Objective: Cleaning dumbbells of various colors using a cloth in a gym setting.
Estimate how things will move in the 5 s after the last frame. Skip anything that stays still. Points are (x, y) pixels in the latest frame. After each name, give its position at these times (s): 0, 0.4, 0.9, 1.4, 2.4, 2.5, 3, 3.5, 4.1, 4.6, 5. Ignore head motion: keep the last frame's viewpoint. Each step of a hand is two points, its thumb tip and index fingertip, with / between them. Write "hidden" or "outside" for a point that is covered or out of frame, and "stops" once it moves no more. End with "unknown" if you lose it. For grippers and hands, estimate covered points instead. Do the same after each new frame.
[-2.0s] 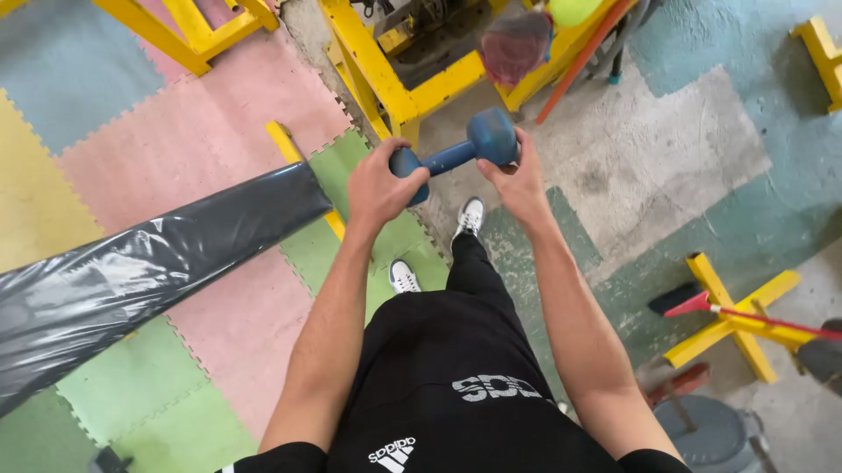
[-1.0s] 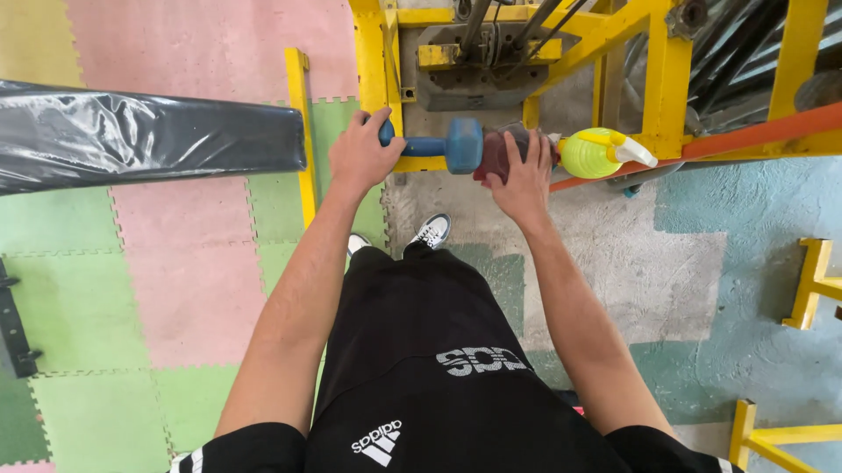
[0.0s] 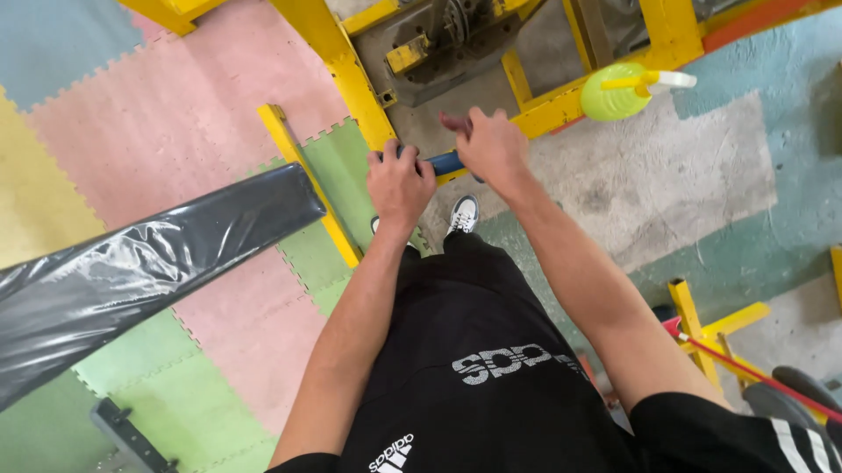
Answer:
blue hexagonal dumbbell: (447, 162) (445, 162) (449, 159) (444, 163) (439, 161) (436, 151) (469, 161) (447, 159) stops
red and gray cloth: (463, 130) (464, 138) (479, 116) (443, 156) (431, 158) (442, 148) (463, 168) (487, 187) (468, 129) (479, 141) (469, 114)
left hand: (418, 162)/(414, 155) (417, 159)/(414, 153) (418, 160)/(415, 154) (396, 153)/(398, 143) (384, 155)/(367, 137) (374, 159)/(354, 144) (446, 202)/(447, 152) (414, 199)/(432, 158) (458, 173)/(437, 166) stops
right hand: (461, 133)/(474, 124) (462, 157)/(466, 124) (470, 113)/(482, 125) (441, 194)/(425, 154) (441, 173)/(433, 154) (430, 170)/(448, 156) (461, 147)/(456, 149) (470, 182)/(475, 176) (454, 137)/(467, 123) (470, 161)/(481, 121) (463, 109)/(479, 113)

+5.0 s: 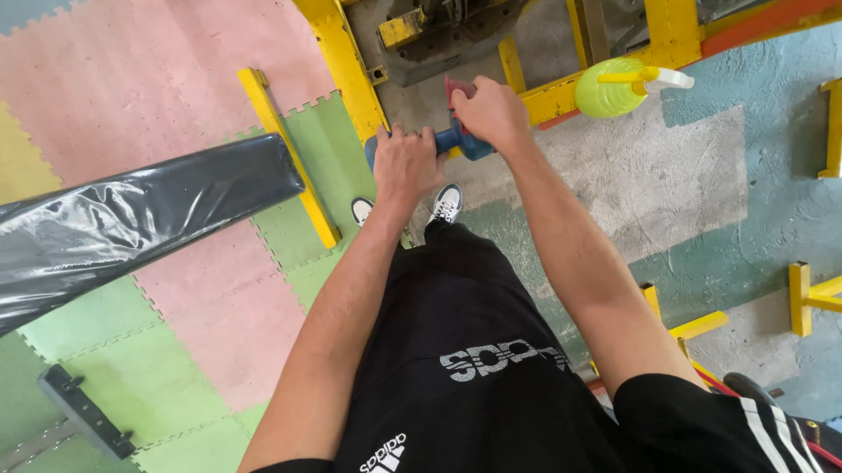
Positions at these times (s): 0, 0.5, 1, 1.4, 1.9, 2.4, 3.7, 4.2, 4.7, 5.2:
blue hexagonal dumbbell: (434, 143) (432, 142) (430, 148) (428, 149) (424, 151) (426, 151) (425, 151) (416, 158) stops
red and gray cloth: (462, 100) (487, 137) (503, 163) (487, 135) (455, 117) (491, 134) (465, 125) (414, 149) (420, 147) (402, 167)
left hand: (445, 157)/(423, 146) (440, 165)/(427, 144) (431, 170)/(435, 151) (442, 164)/(435, 145) (438, 149)/(436, 142) (438, 165)/(437, 146) (394, 189)/(373, 129) (401, 174)/(334, 121) (392, 190)/(360, 152) (398, 189)/(351, 142)
right hand: (455, 93)/(472, 100) (471, 171)/(500, 113) (485, 151)/(494, 140) (473, 154)/(498, 116) (444, 113)/(458, 117) (476, 143)/(502, 116) (416, 168)/(422, 160) (379, 176)/(396, 129) (344, 135)/(365, 138) (390, 203)/(379, 170)

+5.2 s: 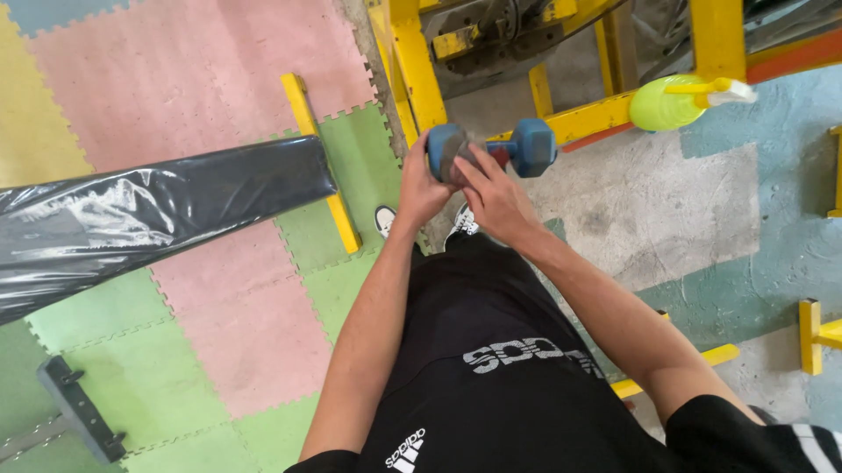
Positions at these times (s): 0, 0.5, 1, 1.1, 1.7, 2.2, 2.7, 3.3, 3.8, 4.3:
blue hexagonal dumbbell: (492, 151) (500, 147) (494, 147) (497, 146) (543, 165) (565, 317) outside outside outside outside
red and gray cloth: (471, 159) (589, 103) (579, 119) (579, 119) (572, 132) (572, 132) (572, 132) hidden hidden hidden
left hand: (467, 179)/(428, 130) (492, 159)/(498, 131) (515, 161)/(499, 140) (518, 159)/(502, 138) (554, 177)/(548, 155) (570, 333)/(571, 316) outside outside outside outside
right hand: (468, 188)/(463, 154) (598, 132)/(603, 98) (562, 161)/(558, 128) (564, 159)/(561, 128) (538, 200)/(539, 187) (535, 326)/(557, 324) outside outside outside outside

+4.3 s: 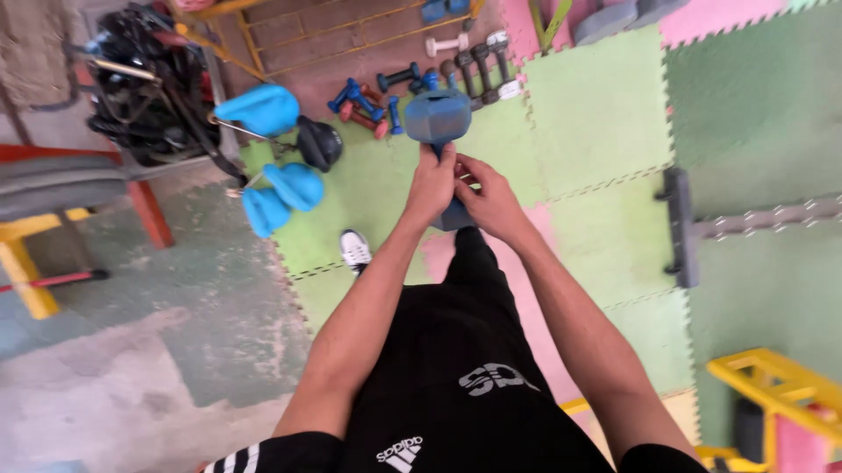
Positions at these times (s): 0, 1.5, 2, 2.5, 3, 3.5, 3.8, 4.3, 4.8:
blue hexagonal dumbbell: (442, 155) (382, 24) (384, 1) (395, 2) stops
left hand: (448, 144)/(434, 133) (406, 44)/(395, 43) (411, 32)/(404, 32) (414, 28)/(414, 30) (416, 28)/(415, 32) (414, 32)/(414, 35) (408, 41)/(408, 44) (381, 17)/(379, 14) outside
right hand: (456, 183)/(452, 156) (412, 49)/(416, 42) (395, 4)/(399, 5) outside/(408, 3) (401, 4)/(405, 7) (403, 6)/(407, 10) (411, 17)/(410, 6) outside outside

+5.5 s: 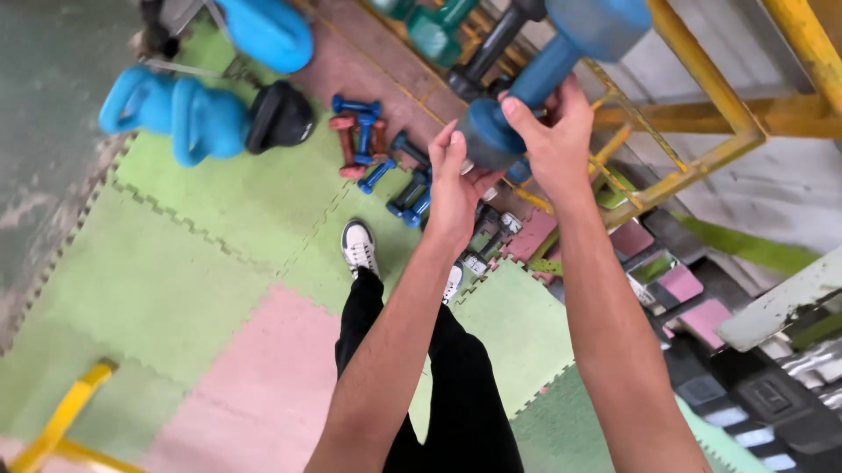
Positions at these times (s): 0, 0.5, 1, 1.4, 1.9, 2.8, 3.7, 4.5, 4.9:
blue round-ended dumbbell: (546, 72) (363, 235) (52, 457) outside outside outside outside outside outside
left hand: (452, 135)/(462, 123) (294, 351)/(309, 312) outside outside outside outside outside outside outside
right hand: (509, 97)/(529, 83) (319, 338)/(319, 295) outside outside outside outside outside outside outside

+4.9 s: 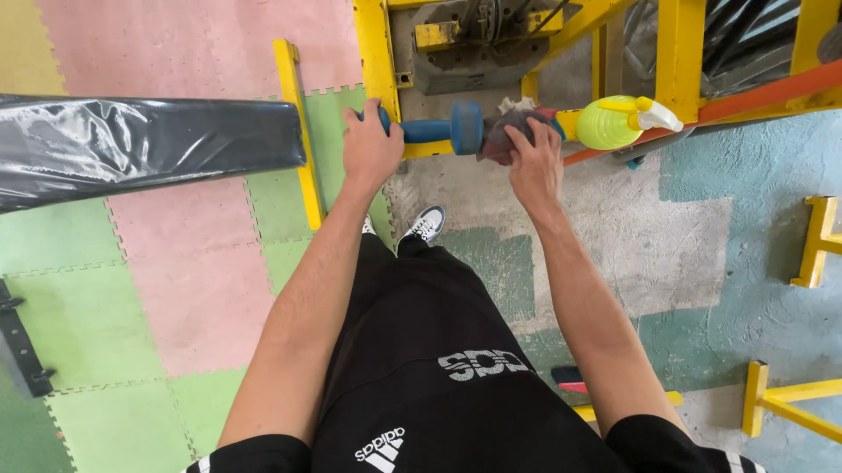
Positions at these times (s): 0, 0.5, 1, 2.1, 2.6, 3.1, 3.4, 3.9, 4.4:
red and gray cloth: (518, 133) (452, 126) (448, 127) (449, 126) (442, 138) (444, 139) (452, 141) (422, 159) (441, 135)
blue round-ended dumbbell: (425, 130) (415, 129) (418, 132) (427, 121) (420, 119) (426, 132) (423, 134) (408, 140) (423, 131)
left hand: (395, 127)/(374, 99) (394, 106)/(386, 105) (392, 113)/(388, 110) (377, 94)/(378, 81) (369, 95)/(369, 76) (375, 94)/(373, 69) (379, 94)/(383, 83) (383, 119)/(380, 107) (405, 110)/(396, 92)
right hand: (510, 158)/(508, 126) (451, 128)/(457, 93) (433, 122)/(450, 117) (409, 125)/(418, 115) (408, 134)/(408, 141) (404, 156)/(396, 114) (395, 150)/(398, 121) (395, 140)/(404, 124) (433, 127)/(428, 116)

